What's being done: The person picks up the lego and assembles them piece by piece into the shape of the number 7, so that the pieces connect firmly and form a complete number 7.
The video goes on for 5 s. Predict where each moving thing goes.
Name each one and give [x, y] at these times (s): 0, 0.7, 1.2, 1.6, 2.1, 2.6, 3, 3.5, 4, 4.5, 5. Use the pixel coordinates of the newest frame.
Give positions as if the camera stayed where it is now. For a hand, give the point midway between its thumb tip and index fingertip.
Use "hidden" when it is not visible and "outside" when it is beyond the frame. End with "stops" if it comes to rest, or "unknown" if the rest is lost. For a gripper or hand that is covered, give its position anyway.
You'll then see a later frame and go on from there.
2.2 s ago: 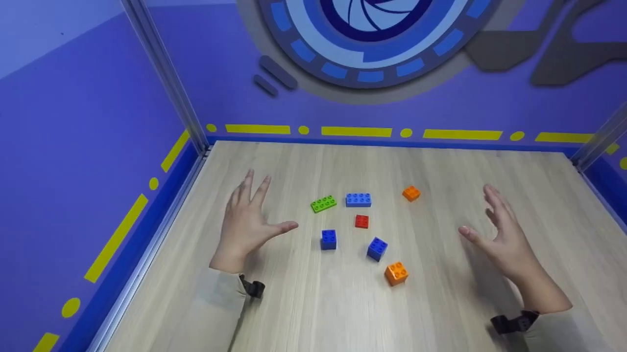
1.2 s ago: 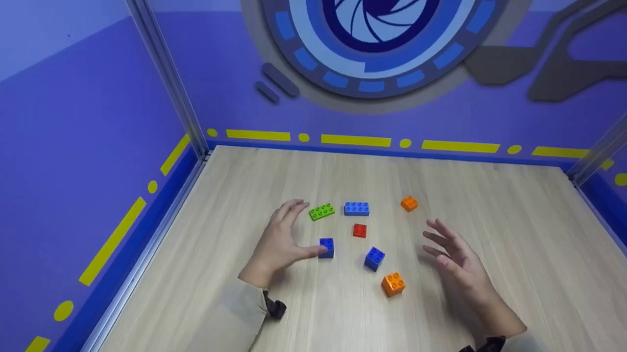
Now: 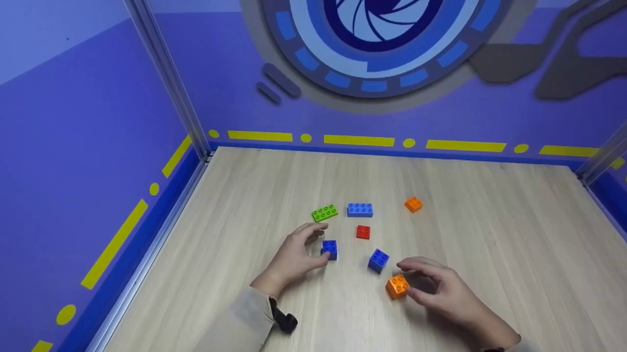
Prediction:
dark blue square brick: [329, 249] [330, 250] [344, 244] [375, 246] [392, 266] [397, 279] [399, 282] stops
tall orange square brick: [397, 286] [396, 291] [397, 291] [397, 291] [397, 290] [398, 295] [397, 296] stops
left hand: [332, 242] [335, 252] [347, 248] [379, 251] [394, 270] [401, 281] [402, 286] stops
right hand: [401, 279] [399, 292] stops

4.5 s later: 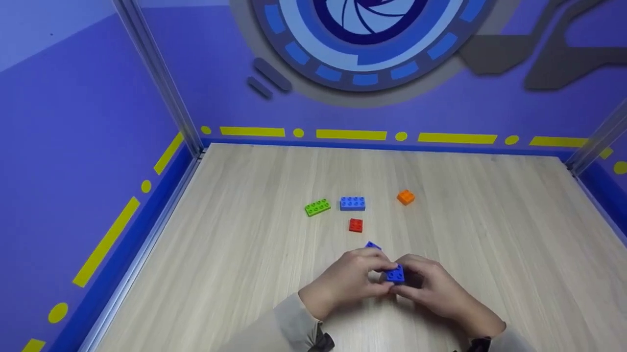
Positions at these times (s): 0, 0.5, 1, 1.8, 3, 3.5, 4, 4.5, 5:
dark blue square brick: [372, 246] [372, 246] [372, 252] [369, 254] [384, 253] [393, 261] [398, 265] stops
left hand: [399, 279] [397, 278] [379, 255] [374, 256] [386, 256] [395, 265] [399, 269] stops

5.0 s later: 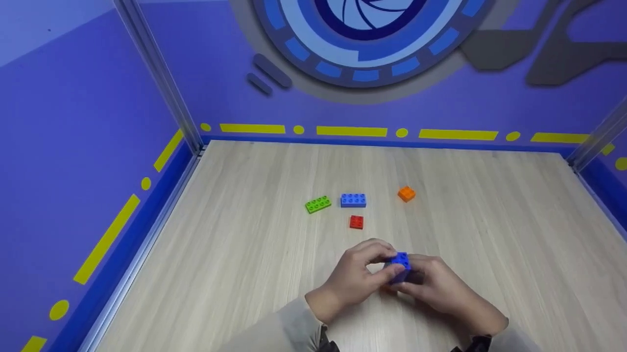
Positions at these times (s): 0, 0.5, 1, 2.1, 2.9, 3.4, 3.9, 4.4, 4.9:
lime green flat plate: [318, 204] [318, 204] [318, 204] [318, 204] [318, 204] [318, 204] [318, 201] [334, 197] [352, 200]
left hand: [404, 267] [409, 264] [404, 262] [383, 242] [319, 194] [318, 210] [320, 207] [333, 207] [347, 212]
right hand: [390, 280] [390, 278] [390, 278] [407, 265] stops

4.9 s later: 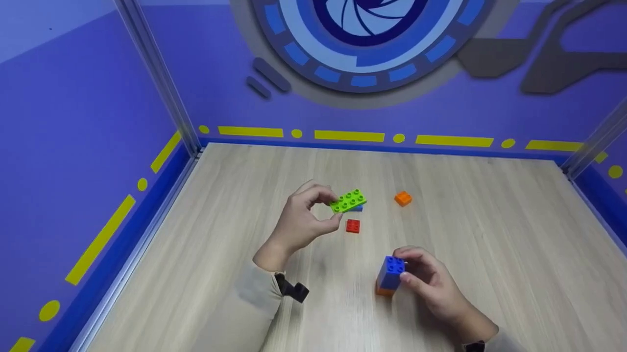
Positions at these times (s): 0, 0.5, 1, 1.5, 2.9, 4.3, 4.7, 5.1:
dark blue square brick: [394, 268] [393, 268] [393, 270] [392, 276] [393, 281] [390, 277] stops
lime green flat plate: [348, 201] [366, 223] [383, 249] [386, 261] stops
left hand: [344, 215] [361, 236] [375, 257] [381, 267] [393, 271] [351, 226] stops

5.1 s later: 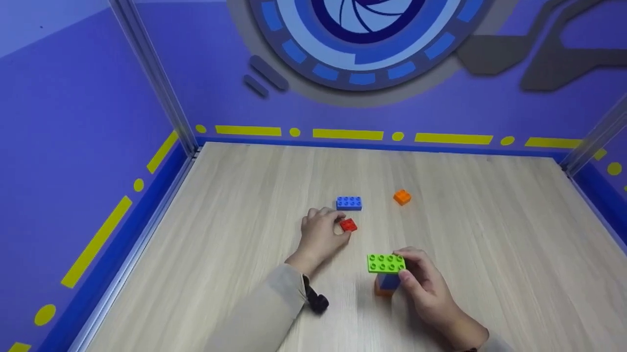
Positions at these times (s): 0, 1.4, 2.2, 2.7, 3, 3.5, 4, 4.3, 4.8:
small red square plate: [349, 225] [353, 226] [355, 239] [356, 246] [359, 250] [357, 260] stops
left hand: [351, 228] [355, 229] [357, 243] [359, 251] [362, 257] [367, 267] stops
right hand: [399, 265] [399, 265] [399, 266] [400, 265] [400, 266] [399, 265] [399, 266] [398, 266] [399, 249]

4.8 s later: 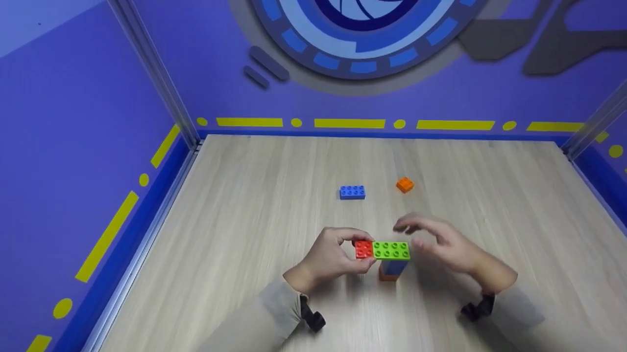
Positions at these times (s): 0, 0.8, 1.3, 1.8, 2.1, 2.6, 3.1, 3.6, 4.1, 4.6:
light blue long brick: [352, 192] [352, 192] [353, 192] [354, 193] [357, 194] [363, 205] [380, 213] [378, 235] [377, 241] [376, 245]
right hand: [403, 237] [374, 192] [365, 195] [367, 196] [369, 199] [376, 211] [395, 221] [394, 242] [390, 244] [381, 250]

